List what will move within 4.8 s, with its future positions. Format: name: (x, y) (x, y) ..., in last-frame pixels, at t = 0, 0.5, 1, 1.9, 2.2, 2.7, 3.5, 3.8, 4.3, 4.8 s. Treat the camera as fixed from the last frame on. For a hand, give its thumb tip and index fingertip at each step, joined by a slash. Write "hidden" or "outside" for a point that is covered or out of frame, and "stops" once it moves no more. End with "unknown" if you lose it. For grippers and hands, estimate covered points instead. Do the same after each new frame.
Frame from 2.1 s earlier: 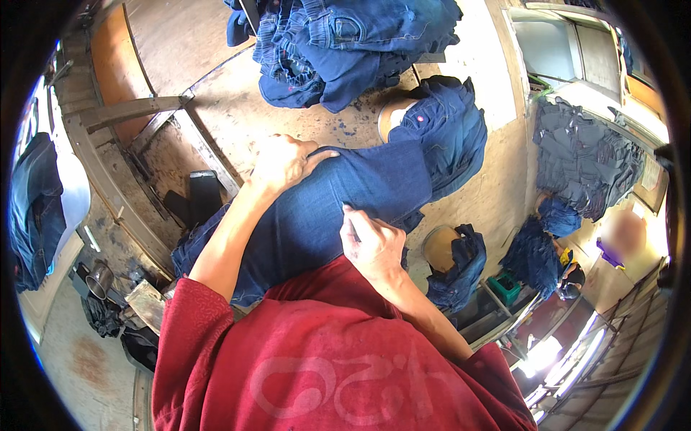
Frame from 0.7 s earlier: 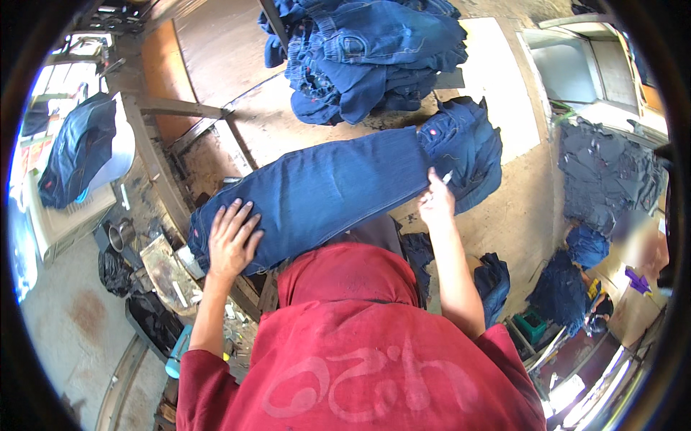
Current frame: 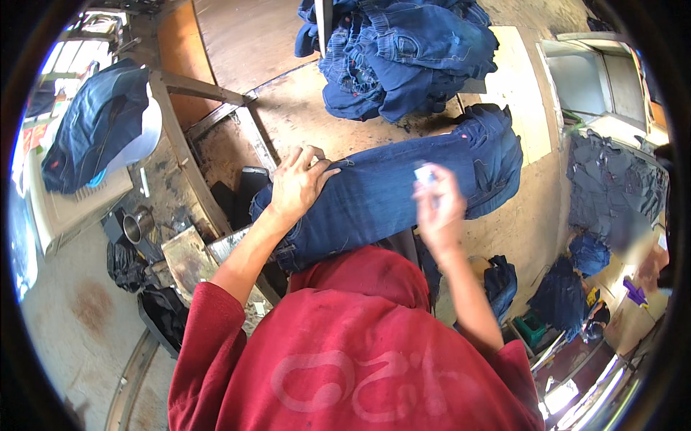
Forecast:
dark blue jeans: (362, 197) (368, 186) stops
small white-handled blade: (425, 176) (341, 195) (342, 189) (347, 190) (348, 189) (350, 199) (352, 205) (352, 207) (354, 203) (356, 201)
right hand: (420, 186)/(428, 176) (342, 201)/(340, 191) (341, 200)/(340, 187) (348, 201)/(346, 189) (349, 199)/(346, 187) (350, 205)/(348, 197) (352, 207)/(349, 199) stops

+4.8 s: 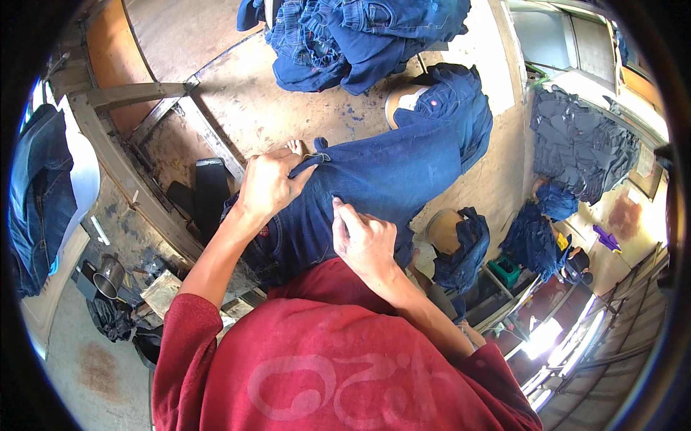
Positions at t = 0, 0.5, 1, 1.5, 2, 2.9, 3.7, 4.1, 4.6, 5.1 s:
dark blue jeans: (352, 183) (347, 196) (341, 191) (352, 199) (363, 209) (351, 209) (348, 204) (348, 207) (342, 197) (327, 210)
small white-handled blade: (339, 207) (390, 210) (407, 232) (422, 241) (421, 245) (354, 291) (352, 288) (341, 277) (354, 282) (343, 243)
left hand: (309, 171)/(297, 165) (276, 238)/(218, 227) (274, 262)/(263, 268) (305, 249)/(331, 232) (338, 270)/(341, 247) (310, 266)/(296, 236) (302, 263)/(277, 233) (303, 266)/(276, 235) (296, 265)/(272, 236) (287, 256)/(274, 231)
right hand: (340, 213)/(337, 204) (388, 217)/(394, 201) (403, 232)/(403, 224) (420, 244)/(419, 238) (416, 247)/(414, 239) (351, 293)/(363, 291) (352, 290)/(361, 289) (342, 280)/(352, 276) (356, 288)/(359, 278) (349, 250)/(352, 238)

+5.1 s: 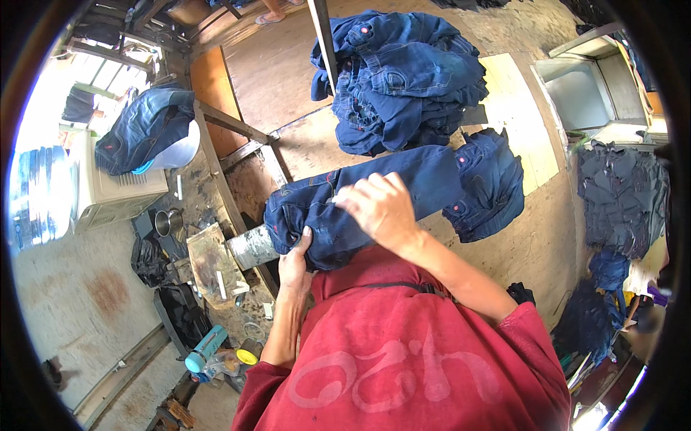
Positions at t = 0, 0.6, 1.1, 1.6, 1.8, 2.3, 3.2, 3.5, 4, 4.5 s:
dark blue jeans: (343, 205) (361, 191) (364, 196) (359, 205) (361, 203) (368, 199) (392, 190) (415, 182) (432, 155) (379, 196)
small white-handled blade: (338, 200) (423, 196) (440, 193) (440, 196) (447, 195) (436, 199) (505, 165) (504, 168) (438, 207) (407, 247)
left hand: (305, 227)/(303, 217) (390, 199)/(385, 195) (429, 207)/(413, 208) (405, 208)/(411, 216) (409, 214)/(414, 212) (410, 231)/(400, 195) (338, 226)/(288, 221) (409, 244)/(392, 237) (383, 134)/(400, 131) (352, 265)/(347, 264)
right hand: (341, 205)/(346, 201) (420, 193)/(425, 187) (435, 193)/(437, 189) (434, 196)/(434, 192) (435, 194)/(439, 188) (436, 199)/(441, 196) (488, 156)/(491, 161) (490, 163)/(492, 171) (427, 209)/(441, 193) (389, 253)/(394, 256)

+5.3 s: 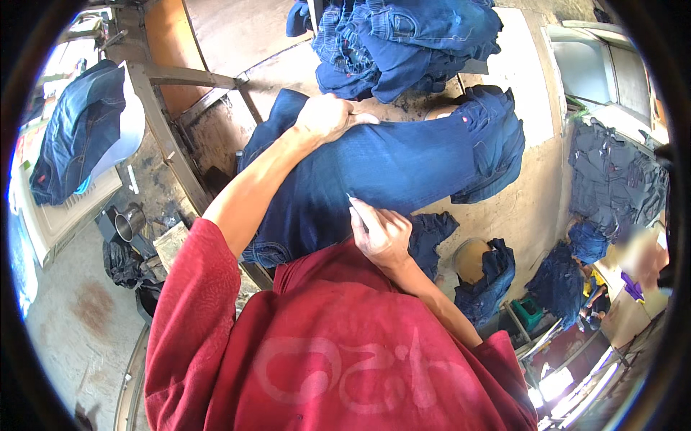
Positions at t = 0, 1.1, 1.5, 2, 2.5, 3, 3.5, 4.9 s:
dark blue jeans: (345, 178) (358, 170) (353, 164) (355, 169) (357, 168) (357, 170) (358, 168) (355, 184)
small white-handled blade: (355, 204) (486, 146) (352, 181) (359, 199) (361, 193) (361, 196) (365, 196) (403, 198)
left hand: (373, 125)/(344, 117) (373, 106)/(365, 93) (368, 102)/(365, 93) (366, 104)/(363, 96) (366, 104)/(361, 96) (366, 104)/(363, 95) (366, 104)/(363, 95) (366, 216)/(351, 192)
right hand: (354, 210)/(353, 201) (478, 144)/(486, 147) (352, 184)/(352, 178) (360, 203)/(358, 197) (362, 202)/(360, 197) (364, 203)/(363, 200) (366, 203)/(366, 203) (388, 196)/(395, 192)

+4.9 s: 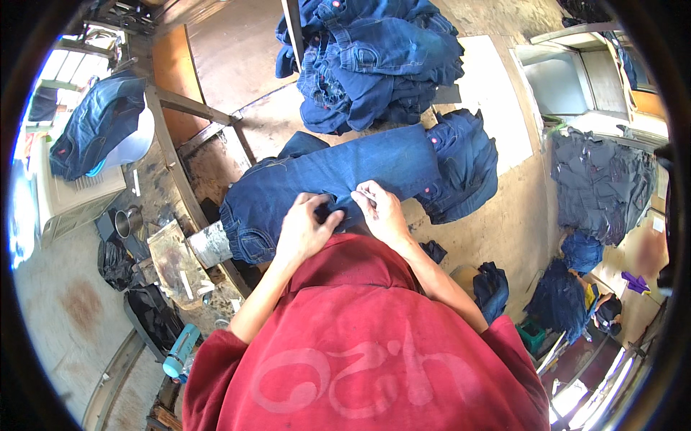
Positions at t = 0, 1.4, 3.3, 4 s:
dark blue jeans: (324, 185) (324, 180) (394, 20) (388, 53)
small white-handled blade: (367, 195) (366, 201) (543, 136) (458, 212)
left hand: (336, 214)/(323, 196) (319, 241)/(323, 196) outside (444, 205)/(442, 200)
right hand: (353, 193)/(359, 190) (365, 204)/(370, 203) (535, 125)/(532, 127) (445, 212)/(458, 208)

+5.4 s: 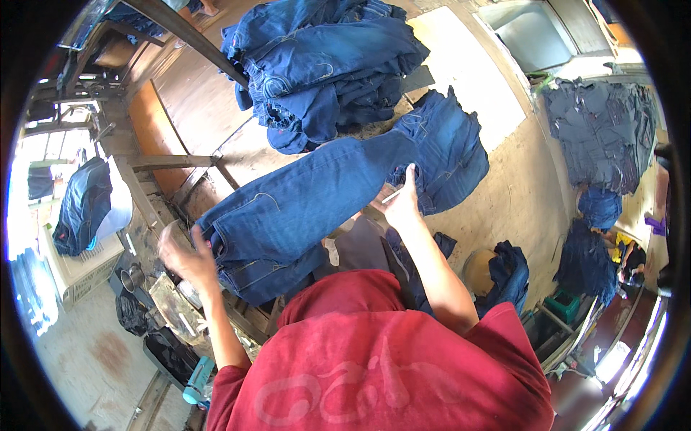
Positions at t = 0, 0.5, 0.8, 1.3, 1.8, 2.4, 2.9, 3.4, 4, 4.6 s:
dark blue jeans: (302, 205) (286, 214) (303, 204) (300, 194) (299, 191) (300, 193) (301, 192) (301, 193) (303, 209) (275, 209)
small white-handled blade: (391, 197) (422, 174) (348, 191) (337, 192) (334, 177) (334, 180) (337, 183) (340, 184) (398, 204) (310, 202)
left hand: (201, 226)/(191, 223) (365, 156)/(326, 139) (352, 138)/(325, 140) (345, 130)/(336, 117) (346, 129)/(337, 116) (345, 128)/(337, 116) (345, 127)/(337, 116) (346, 127)/(338, 117) (274, 157)/(261, 158) (272, 199)/(259, 185)
right hand: (411, 165)/(388, 172) (411, 168)/(411, 168) (342, 195)/(348, 181) (337, 200)/(334, 187) (335, 181)/(332, 175) (338, 187)/(336, 182) (341, 191)/(338, 185) (340, 189)/(340, 186) (395, 176)/(398, 186) (312, 211)/(315, 197)

